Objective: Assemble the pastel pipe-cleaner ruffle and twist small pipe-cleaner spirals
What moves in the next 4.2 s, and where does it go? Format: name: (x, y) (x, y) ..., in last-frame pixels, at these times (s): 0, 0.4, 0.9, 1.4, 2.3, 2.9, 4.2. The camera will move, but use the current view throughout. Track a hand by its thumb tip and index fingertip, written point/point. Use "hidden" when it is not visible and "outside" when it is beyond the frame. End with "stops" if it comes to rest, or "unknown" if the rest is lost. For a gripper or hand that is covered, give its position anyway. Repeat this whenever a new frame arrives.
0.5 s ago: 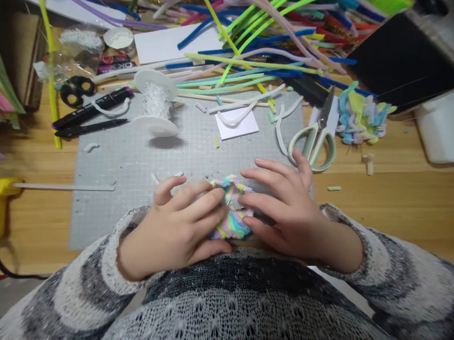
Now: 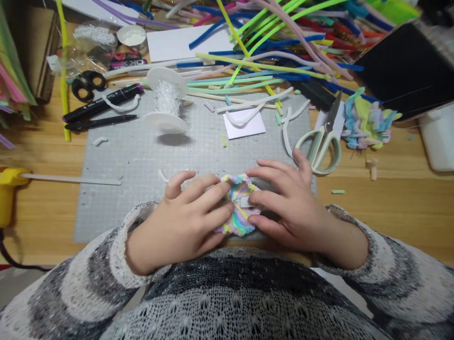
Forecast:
pastel pipe-cleaner ruffle: (236, 204) (234, 201) (235, 199) (235, 197) (235, 195) (236, 193) (228, 195)
left hand: (225, 225)/(232, 208) (214, 219)/(228, 201) (229, 226)/(229, 211) (225, 220)/(230, 213) (218, 222)/(228, 220) (212, 193)/(215, 169) (216, 176)/(219, 171)
right hand: (249, 215)/(249, 204) (251, 218)/(240, 198) (246, 214)/(241, 207) (249, 211)/(245, 210) (248, 209)/(244, 198) (258, 206)/(248, 205) (227, 195)/(225, 189)

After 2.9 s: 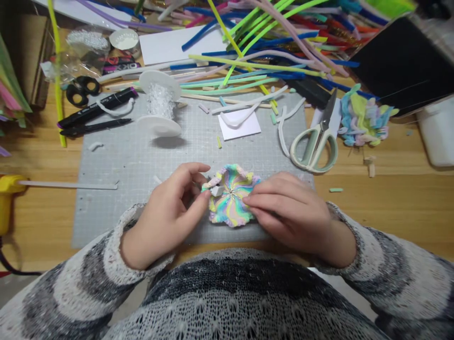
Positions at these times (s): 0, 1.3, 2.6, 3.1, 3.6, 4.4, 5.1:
left hand: (208, 196)/(211, 172) (211, 179)/(215, 173) (213, 198)/(223, 185) (222, 213)/(221, 188) (222, 201)/(222, 192) (218, 195)/(225, 188) (223, 192)/(219, 197)
right hand: (254, 208)/(244, 207) (223, 197)/(221, 191) (241, 195)/(234, 188) (243, 212)/(231, 200) (244, 212)/(230, 203) stops

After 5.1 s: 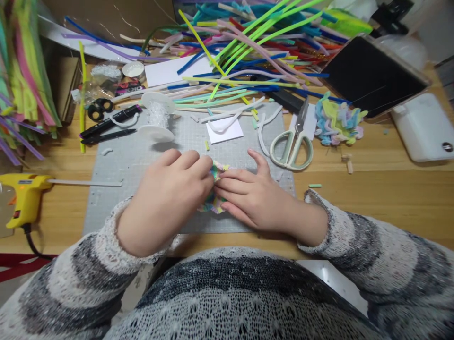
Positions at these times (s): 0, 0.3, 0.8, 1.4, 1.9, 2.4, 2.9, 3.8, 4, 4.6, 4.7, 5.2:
left hand: (207, 186)/(204, 190) (204, 186)/(202, 189) (204, 190)/(200, 189) (205, 191)/(205, 183) (201, 196)/(198, 175) (198, 191)/(201, 171) (202, 193)/(203, 183) (194, 187)/(200, 186) (194, 187)/(199, 183) (196, 185)/(202, 182) (196, 185)/(202, 182) (193, 189)/(198, 185)
right hand: (224, 204)/(215, 199) (223, 203)/(215, 199) (222, 204)/(214, 197) (223, 204)/(215, 195) (222, 204)/(214, 194) (218, 208)/(205, 196) (219, 207)/(213, 198) (217, 206)/(208, 188) stops

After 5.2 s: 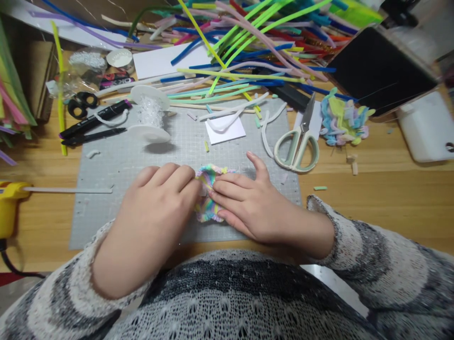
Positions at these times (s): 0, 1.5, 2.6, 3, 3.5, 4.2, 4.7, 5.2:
left hand: (192, 196)/(197, 191) (202, 197)/(190, 200) (196, 197)/(194, 195) (196, 197)/(197, 196) (197, 204)/(204, 199) (204, 194)/(197, 194) (200, 196)/(199, 196) (200, 196)/(204, 195)

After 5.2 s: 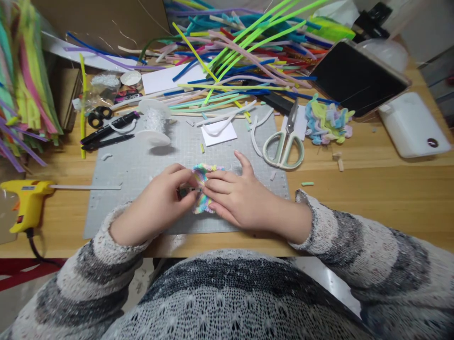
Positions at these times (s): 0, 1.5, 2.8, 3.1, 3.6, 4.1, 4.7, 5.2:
pastel pipe-cleaner ruffle: (204, 189) (210, 187) (200, 166) (188, 159) (210, 177) (210, 181) (206, 183) (205, 183)
left hand: (196, 191)/(200, 190) (188, 193)/(202, 188) (175, 151)/(181, 174) (166, 164)/(179, 172) (193, 192)/(202, 183) (194, 194)/(206, 178) (207, 205)/(208, 174) (205, 201)/(208, 174)
right hand: (209, 204)/(202, 195) (225, 186)/(220, 168) (234, 160)/(224, 157) (233, 159)/(224, 157) (228, 173)/(223, 160) (228, 182)/(220, 163) (217, 205)/(201, 190) (215, 203)/(201, 192)

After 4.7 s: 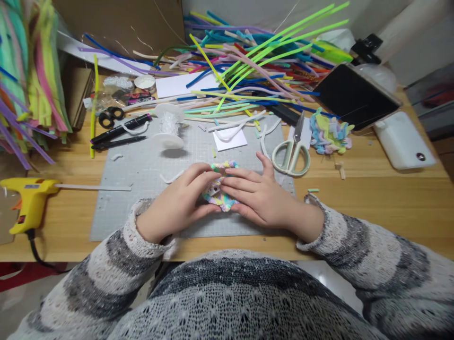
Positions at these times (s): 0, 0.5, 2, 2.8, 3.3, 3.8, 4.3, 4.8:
yellow hot glue gun: (33, 196) (33, 196) (33, 196) (27, 196) (47, 204) (169, 211) (175, 208) (176, 205)
left hand: (222, 208)/(225, 178) (219, 204)/(225, 178) (187, 220)/(199, 195) (59, 205)/(28, 198) (56, 229)/(68, 204) (176, 214)/(188, 224) (185, 209)/(186, 229) (187, 210)/(184, 229)
right hand: (231, 208)/(215, 193) (229, 206)/(214, 195) (215, 193)/(215, 192) (221, 192)/(221, 187) (224, 190)/(225, 185) stops

